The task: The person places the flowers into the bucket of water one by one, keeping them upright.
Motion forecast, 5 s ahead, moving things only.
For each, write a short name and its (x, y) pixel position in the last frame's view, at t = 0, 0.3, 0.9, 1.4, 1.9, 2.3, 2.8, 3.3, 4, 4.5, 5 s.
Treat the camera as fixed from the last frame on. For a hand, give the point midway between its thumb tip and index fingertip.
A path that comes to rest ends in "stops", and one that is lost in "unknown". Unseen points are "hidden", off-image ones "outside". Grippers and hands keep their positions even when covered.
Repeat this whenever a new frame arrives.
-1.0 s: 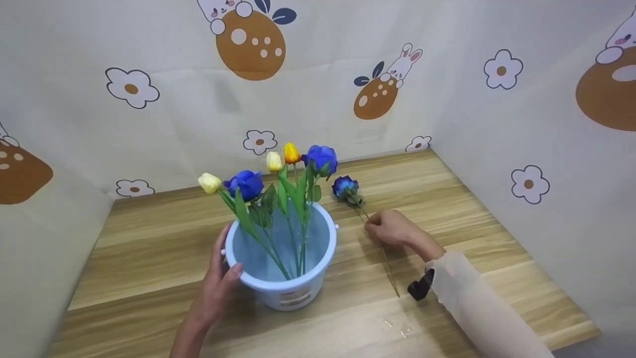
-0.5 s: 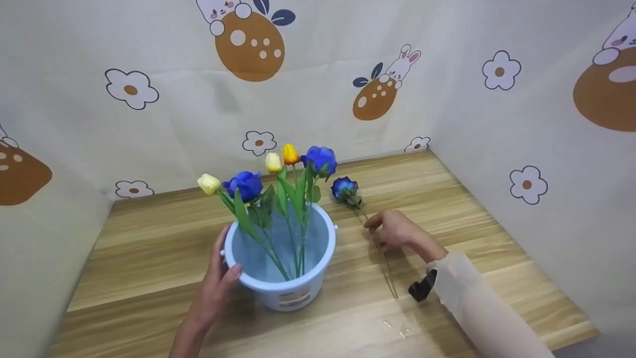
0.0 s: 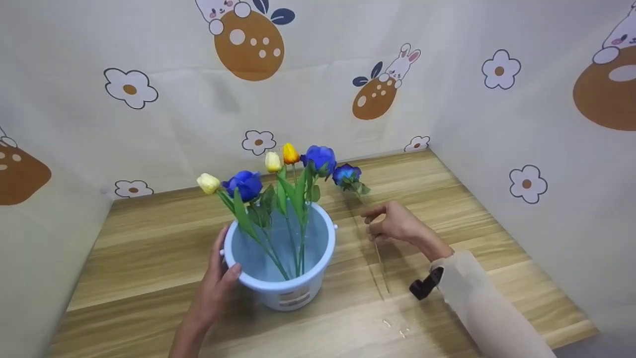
blue and turquoise rose: (350, 184) (356, 166) (365, 155) (360, 151) (368, 133) (361, 120) (326, 117) (295, 130) (256, 148) (227, 170) (214, 188)
right hand: (361, 226) (358, 211) (352, 192) (347, 190) (343, 186) (327, 188) (300, 205) (284, 220) (266, 237) (256, 253) (255, 263)

